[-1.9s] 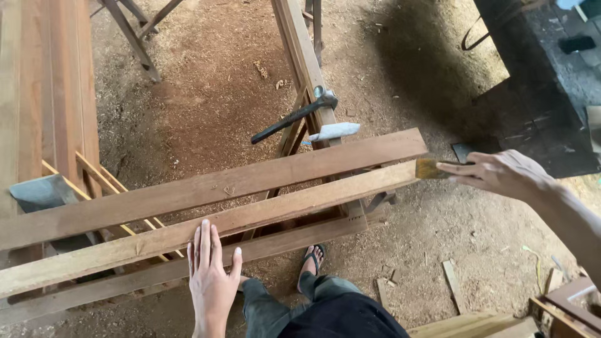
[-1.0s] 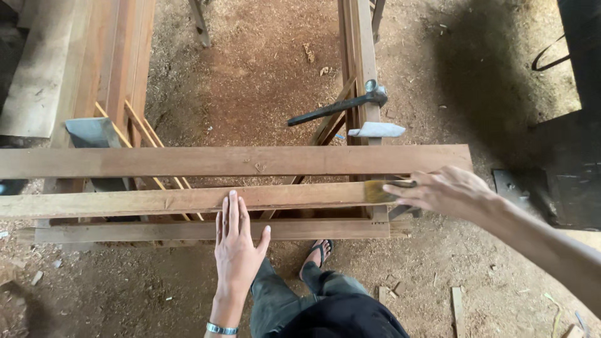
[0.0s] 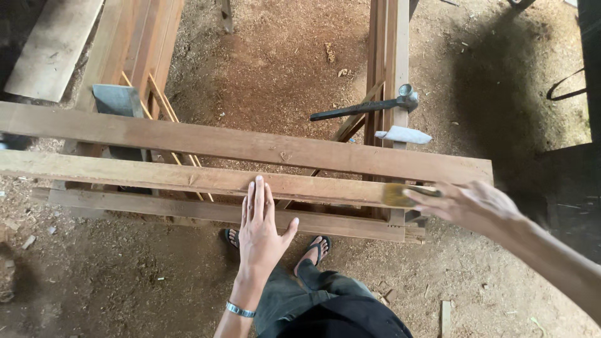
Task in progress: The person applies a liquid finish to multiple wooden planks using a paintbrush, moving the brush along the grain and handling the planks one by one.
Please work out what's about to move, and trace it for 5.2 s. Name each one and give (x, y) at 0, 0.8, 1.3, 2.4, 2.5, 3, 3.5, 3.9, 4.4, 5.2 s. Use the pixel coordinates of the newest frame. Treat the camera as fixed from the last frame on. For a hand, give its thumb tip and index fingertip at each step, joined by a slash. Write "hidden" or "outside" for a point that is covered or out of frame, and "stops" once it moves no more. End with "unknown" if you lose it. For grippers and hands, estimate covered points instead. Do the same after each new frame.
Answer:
paintbrush with yellowish bristles and dark handle: (411, 194) (384, 193) (359, 186) (351, 197) (358, 200) (260, 183) (210, 184) (151, 174) (187, 177) (312, 193)
left hand: (294, 218)/(263, 182) (291, 220)/(262, 183) (286, 220)/(261, 183) (143, 182)/(134, 167) (141, 179)/(138, 169) (127, 175)/(130, 166) (87, 184)/(92, 174) (4, 180)/outside outside outside
right hand: (457, 201)/(412, 203) (396, 212)/(379, 187) (380, 199)/(359, 184) (370, 217)/(344, 190) (372, 223)/(350, 195) (263, 200)/(256, 180) (237, 188)/(219, 188) (158, 190)/(155, 172) (197, 190)/(188, 172) (350, 200)/(305, 194)

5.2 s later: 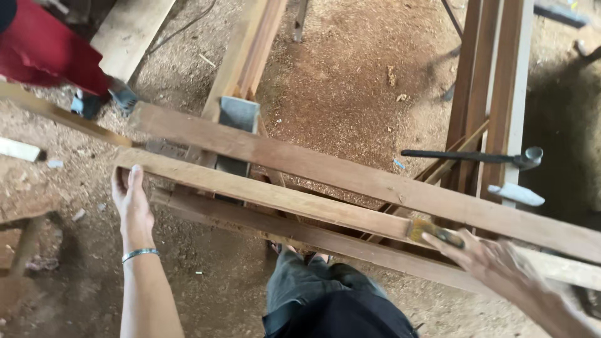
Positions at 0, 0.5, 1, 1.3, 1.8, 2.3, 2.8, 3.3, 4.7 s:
paintbrush with yellowish bristles and dark handle: (437, 234) (423, 233) (383, 218) (378, 214) (380, 221) (348, 208) (319, 210) (348, 215) (185, 170)
left hand: (137, 163)/(117, 154) (140, 170)/(118, 165) (140, 169)/(115, 174) (139, 175)/(122, 174) (135, 175)/(113, 177) (138, 171)/(116, 166) (139, 172)/(115, 171) (137, 172)/(113, 170) (109, 186)/(132, 168)
right hand: (482, 248)/(431, 234) (462, 243)/(412, 232) (415, 227)/(367, 220) (413, 223)/(361, 213) (415, 235)/(372, 222) (382, 217)/(342, 212) (347, 219)/(304, 215) (373, 239)/(344, 221) (195, 190)/(174, 172)

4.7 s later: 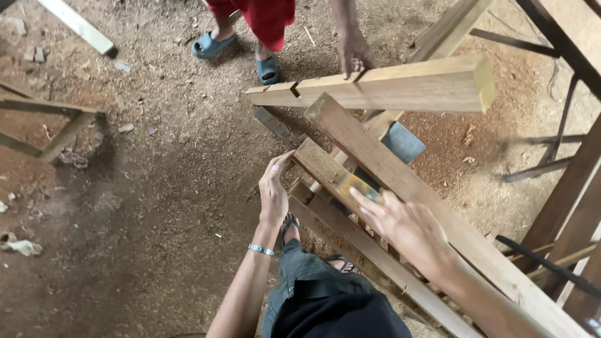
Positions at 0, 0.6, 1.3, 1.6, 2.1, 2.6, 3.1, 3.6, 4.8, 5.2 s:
paintbrush with yellowish bristles and dark handle: (364, 192) (365, 190) (338, 175) (265, 180) (338, 218) (296, 138) (298, 155) (321, 168) (347, 195) (358, 202)
left hand: (274, 165)/(294, 153) (266, 169)/(288, 157) (244, 192)/(262, 180) (249, 200)/(261, 191) (331, 228)/(333, 219) (292, 150)/(263, 150) (304, 161)/(273, 155) (319, 170)/(287, 167) (347, 198)/(313, 196) (359, 207)/(325, 203)
right hand: (366, 215)/(353, 187) (370, 214)/(350, 190) (343, 198)/(321, 173) (276, 213)/(277, 175) (369, 269)/(376, 242) (510, 319)/(531, 313) (488, 314)/(516, 319) (485, 317)/(514, 322) (477, 310)/(511, 312) (479, 311)/(514, 315)

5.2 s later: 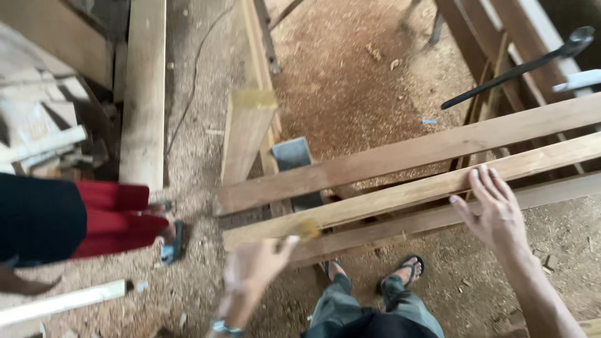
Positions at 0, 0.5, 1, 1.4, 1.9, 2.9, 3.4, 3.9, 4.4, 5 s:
paintbrush with yellowish bristles and dark handle: (289, 238) (328, 229) (346, 225) (347, 227) (378, 220) (408, 214) (409, 204) (430, 200) (469, 192) (447, 196)
left hand: (292, 241)/(272, 265) (328, 233)/(310, 256) (349, 228)/(329, 249) (353, 227)/(328, 245) (385, 217)/(369, 220) (419, 210)/(398, 222) (425, 199)/(400, 211) (439, 199)/(421, 219) (481, 186)/(455, 199) (459, 194)/(439, 212)
right hand: (452, 197)/(474, 169) (457, 197)/(481, 168) (460, 197)/(484, 167) (464, 196)/(484, 168) (492, 185)/(487, 168) outside (599, 133)/outside (591, 131)/outside (589, 135)/(600, 110) (597, 134)/outside

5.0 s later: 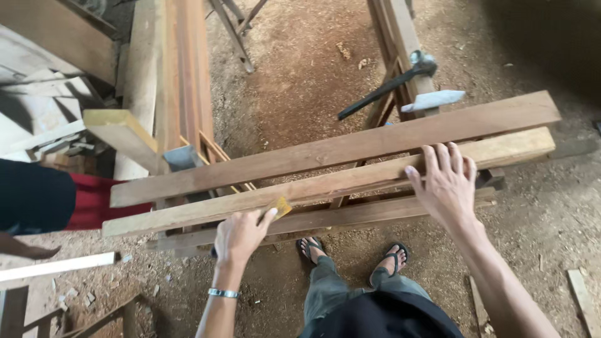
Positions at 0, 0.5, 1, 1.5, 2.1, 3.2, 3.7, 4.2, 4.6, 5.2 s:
paintbrush with yellowish bristles and dark handle: (267, 214) (268, 213) (286, 206) (309, 205) (304, 208) (358, 196) (379, 184) (416, 185) (385, 191) (431, 188)
left hand: (272, 214)/(260, 228) (275, 212)/(264, 218) (293, 207)/(280, 223) (316, 205)/(302, 219) (313, 205)/(298, 223) (368, 194)/(352, 208) (393, 178)/(373, 192) (427, 183)/(407, 205) (400, 190)/(376, 199) (442, 186)/(420, 203)
right hand: (410, 167)/(429, 143) (411, 174)/(430, 150) (411, 173)/(429, 149) (409, 169)/(428, 146) (409, 172)/(429, 148) (519, 136)/(528, 124) (519, 133)/(530, 129) (520, 140)/(525, 138) (519, 142)/(526, 144) (535, 143)/(527, 139)

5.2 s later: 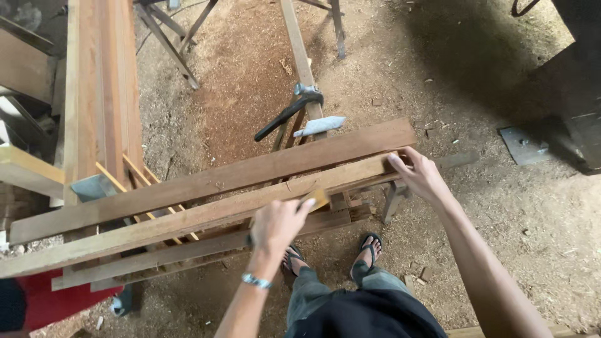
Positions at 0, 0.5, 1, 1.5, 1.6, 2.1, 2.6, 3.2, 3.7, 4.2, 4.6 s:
paintbrush with yellowish bristles and dark handle: (302, 205) (336, 195) (364, 187) (373, 193) (359, 202) (379, 195) (400, 196) (290, 214) (356, 166) (334, 181) (318, 191)
left hand: (309, 204)/(295, 219) (345, 190)/(329, 203) (374, 181)/(356, 196) (386, 190)/(367, 200) (364, 205)/(352, 218) (367, 215)/(365, 195) (224, 239)/(215, 215) (223, 229)/(216, 204) (220, 223)/(218, 200) (221, 225)/(218, 202) (221, 228)/(217, 206)
right hand: (391, 158)/(394, 153) (399, 158)/(392, 148) (402, 159)/(389, 154) (432, 154)/(401, 153) (444, 167)/(423, 164) (376, 215)/(373, 203) (399, 211)/(408, 190) (283, 216)/(290, 215) (351, 178)/(350, 189) (407, 181)/(424, 186) (329, 213)/(340, 214)

